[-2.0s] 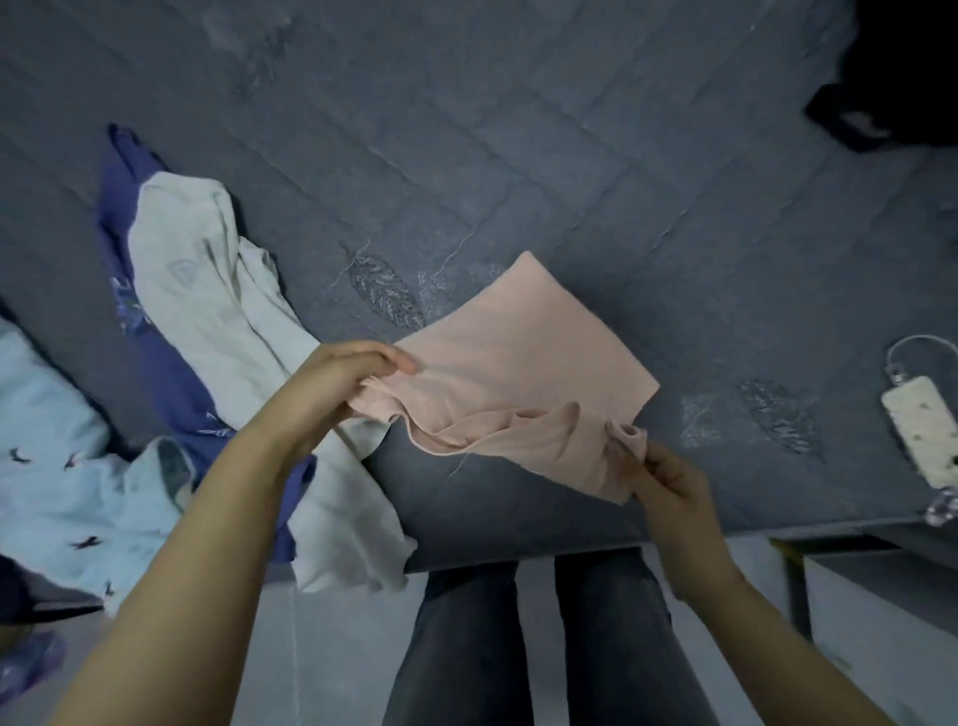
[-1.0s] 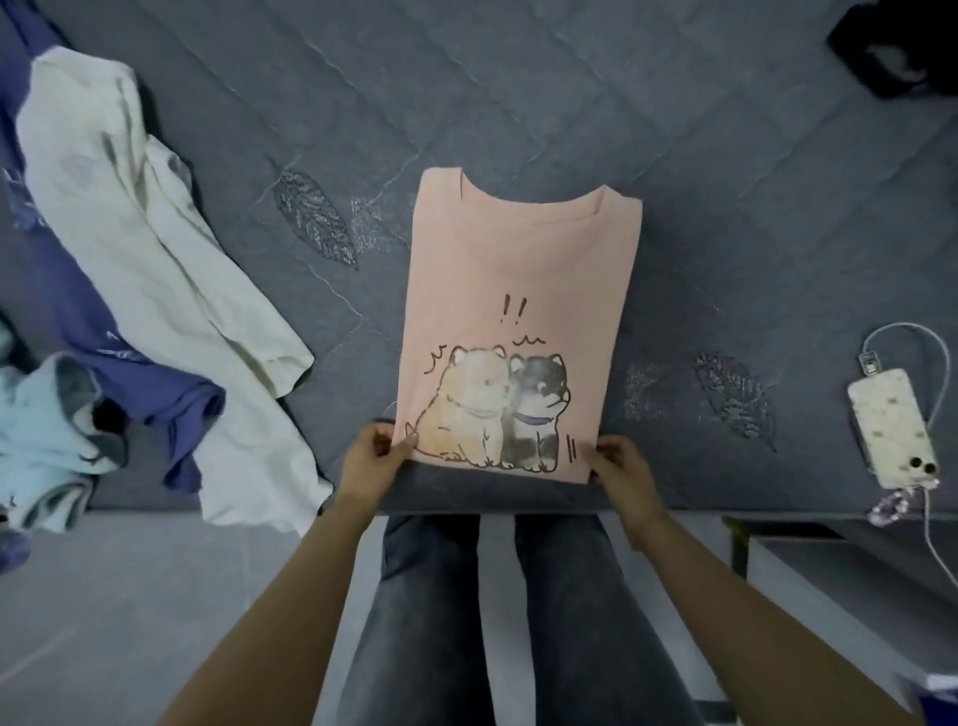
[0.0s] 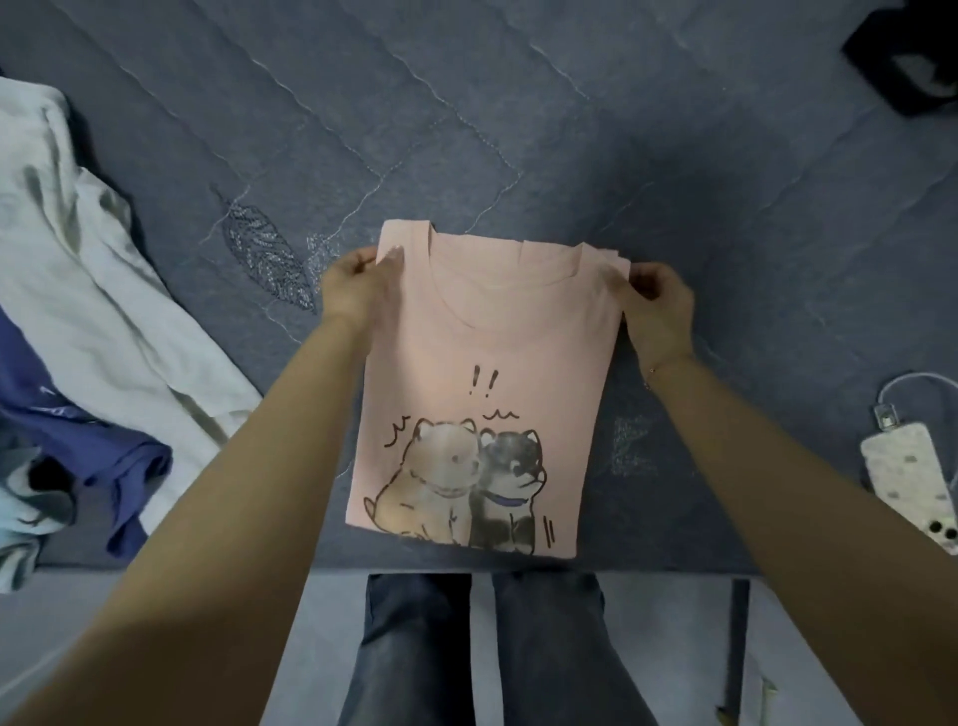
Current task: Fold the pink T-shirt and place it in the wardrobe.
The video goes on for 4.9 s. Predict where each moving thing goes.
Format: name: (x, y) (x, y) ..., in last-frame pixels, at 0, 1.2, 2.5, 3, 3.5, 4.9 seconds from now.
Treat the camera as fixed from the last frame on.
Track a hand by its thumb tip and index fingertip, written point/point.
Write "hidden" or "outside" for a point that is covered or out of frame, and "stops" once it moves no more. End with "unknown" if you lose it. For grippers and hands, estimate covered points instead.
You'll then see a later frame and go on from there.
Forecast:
pink T-shirt with dog print: (484, 392) (415, 439) hidden hidden hidden hidden
left hand: (398, 252)/(395, 255) (288, 386)/(294, 365) unknown
right hand: (607, 274)/(616, 275) (519, 335)/(502, 326) unknown

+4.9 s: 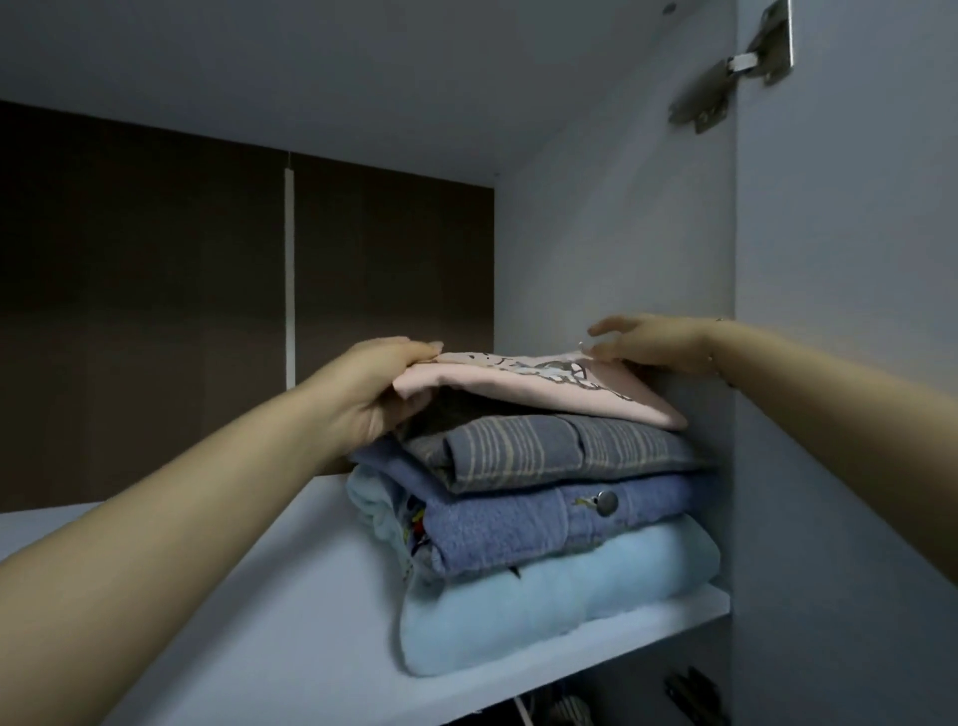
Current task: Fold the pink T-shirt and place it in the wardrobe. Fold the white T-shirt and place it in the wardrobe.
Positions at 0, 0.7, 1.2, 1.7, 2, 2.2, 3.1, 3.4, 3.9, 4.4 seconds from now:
pink T-shirt with dog print: (542, 380) (573, 399) (506, 425) (483, 441) (483, 441) (483, 441) hidden hidden hidden hidden
left hand: (447, 346)/(445, 344) (478, 391)/(477, 379) (463, 426)/(470, 416) outside/(609, 725) unknown
right hand: (581, 359)/(583, 342) (522, 343)/(528, 340) (462, 404)/(451, 386) (731, 638)/(708, 518) unknown

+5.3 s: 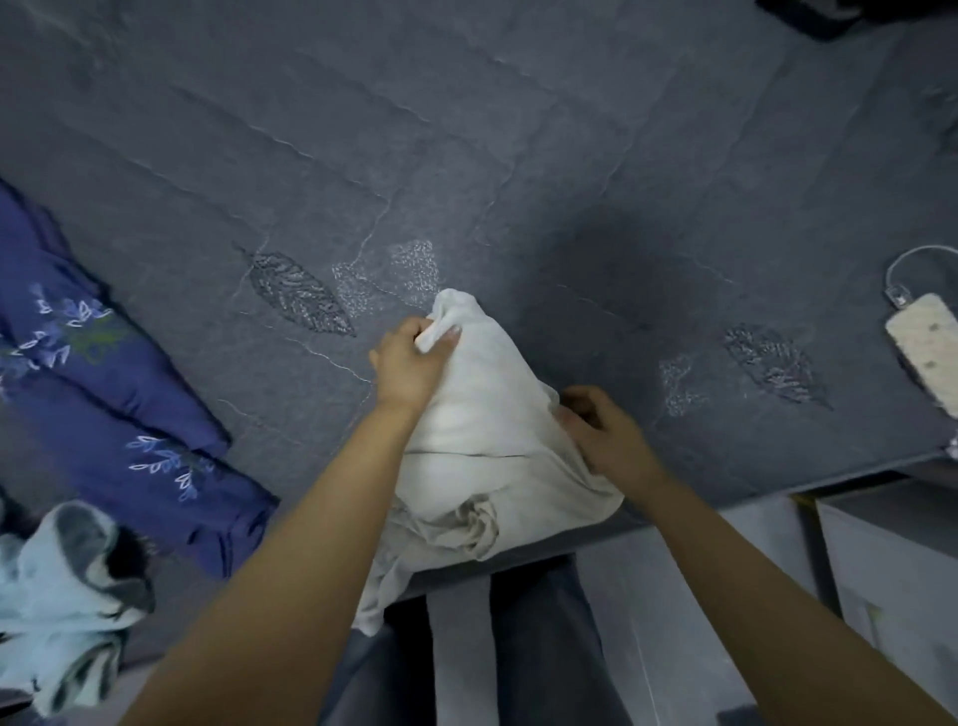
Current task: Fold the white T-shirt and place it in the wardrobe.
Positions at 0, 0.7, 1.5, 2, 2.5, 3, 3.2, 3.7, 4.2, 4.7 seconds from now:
white printed T-shirt: (486, 457) (444, 478) (418, 480) (397, 510) (332, 494) hidden hidden hidden hidden hidden
left hand: (458, 328)/(444, 340) (385, 382)/(379, 413) (264, 437)/(297, 428) (193, 533)/(219, 530) (14, 464)/(57, 456) unknown
right hand: (551, 406)/(555, 397) (482, 432)/(504, 420) (506, 406)/(496, 391) (454, 382)/(473, 369) (516, 272)/(515, 310) unknown

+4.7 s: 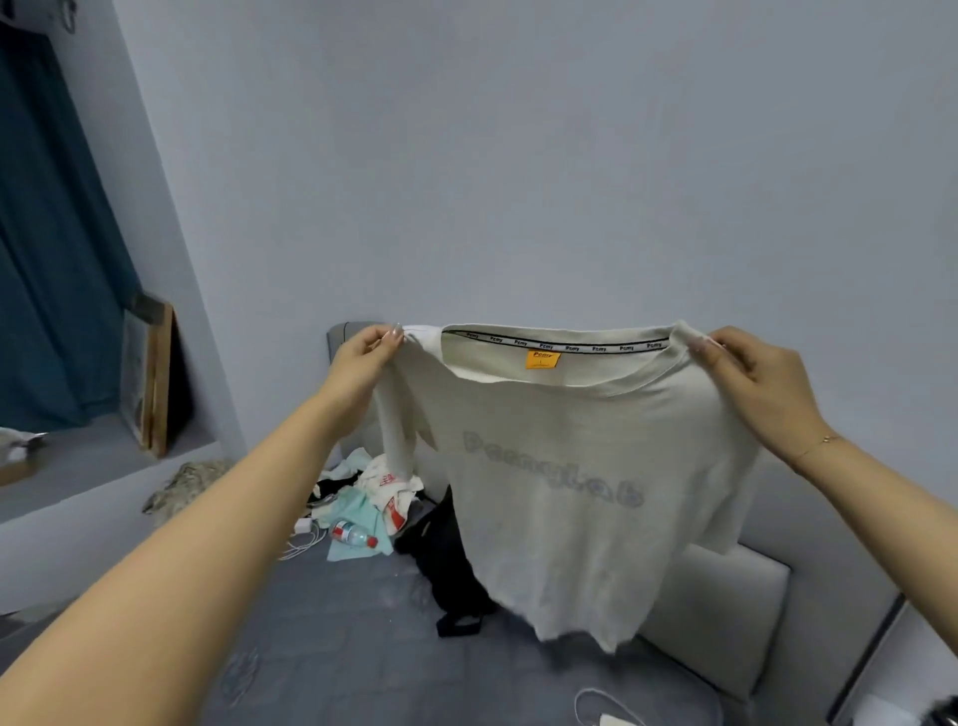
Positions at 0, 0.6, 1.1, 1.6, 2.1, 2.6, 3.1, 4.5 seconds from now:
white printed T-shirt: (561, 486) outside outside outside outside outside outside outside
left hand: (403, 329)/(409, 344) outside outside outside outside outside outside outside
right hand: (694, 342)/(699, 364) outside outside outside outside outside outside outside

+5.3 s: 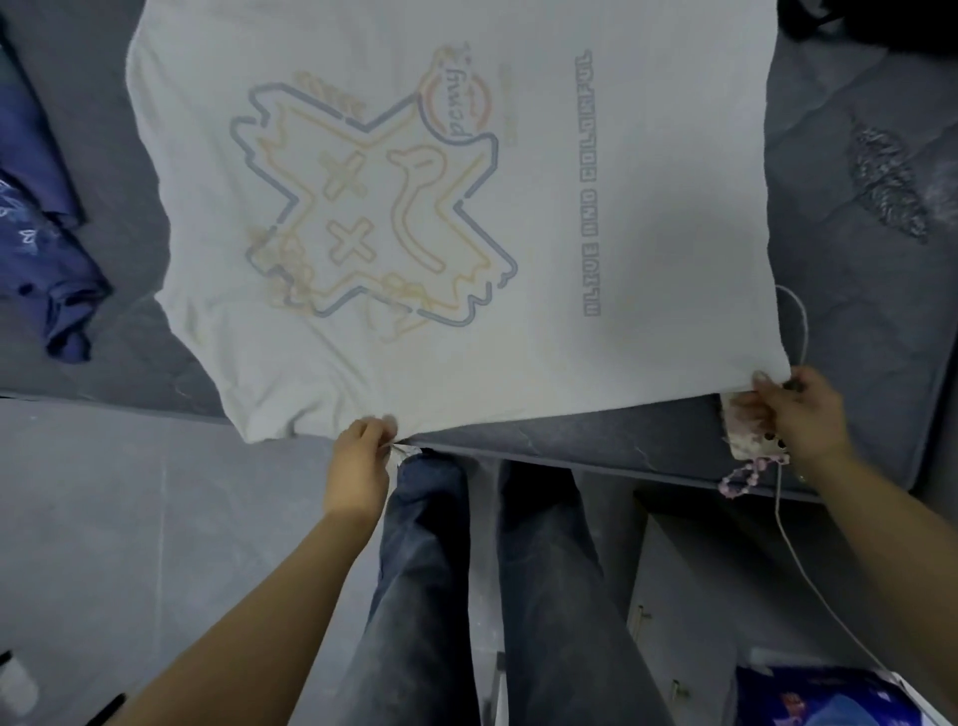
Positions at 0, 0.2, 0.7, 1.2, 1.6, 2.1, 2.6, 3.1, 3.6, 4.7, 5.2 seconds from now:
white printed T-shirt: (457, 195) (455, 192) (457, 197) (454, 200) (451, 197) (456, 142) (452, 147) (447, 143) (449, 138) (427, 122) (434, 121)
left hand: (379, 448)/(390, 440) (394, 444)/(400, 438) (288, 405)/(246, 432) (259, 423)/(281, 443) (259, 426)/(283, 409) (186, 204)/(238, 213) (346, 310)/(354, 316) (310, 299)/(312, 299) (220, 330)/(198, 307) (194, 289)/(184, 283) (255, 155)/(244, 127)
right hand: (759, 372)/(769, 382) (758, 382)/(780, 386) (572, 372)/(563, 375) (604, 386)/(594, 385) (711, 342)/(708, 348) (762, 220)/(731, 225) (668, 305)/(649, 314) (741, 253)/(724, 260) (401, 283)/(410, 293) (273, 113)/(285, 115) (312, 253)/(313, 225)

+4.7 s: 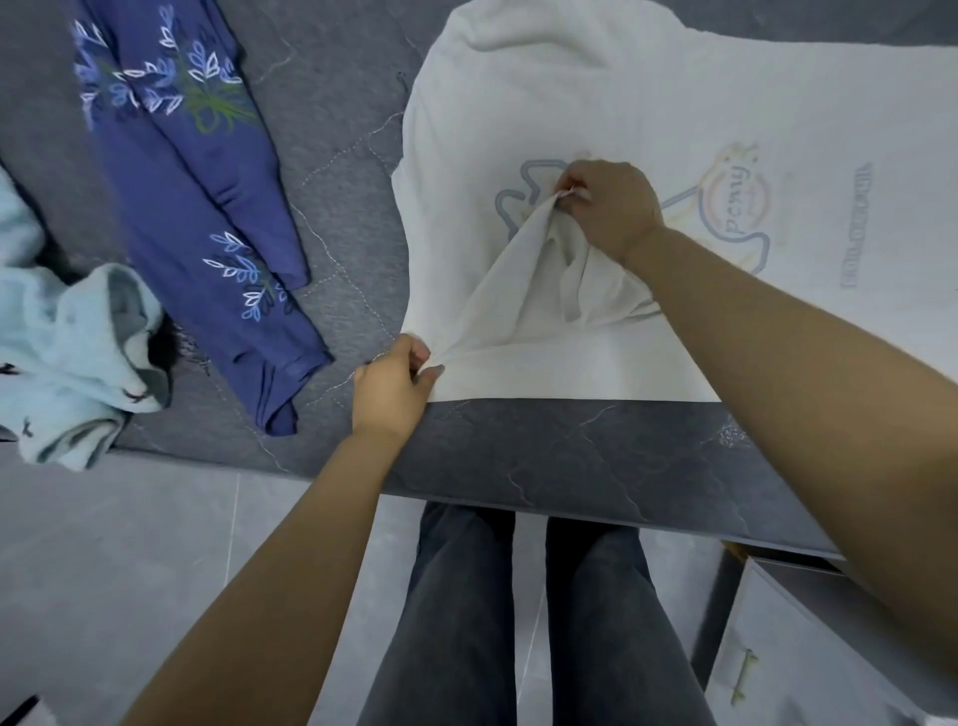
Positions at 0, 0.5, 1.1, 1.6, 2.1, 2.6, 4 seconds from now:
left hand: (437, 367)/(423, 358) (543, 238)/(523, 202) (541, 145)/(526, 159) (573, 162)/(569, 143) (455, 388)/(460, 378) (393, 361)/(389, 374) (748, 275)/(766, 248)
right hand: (564, 194)/(563, 192) (577, 339)/(578, 309) (693, 198)/(701, 193) (697, 225)/(707, 211) (650, 406)/(638, 387) (661, 359)/(646, 363) outside

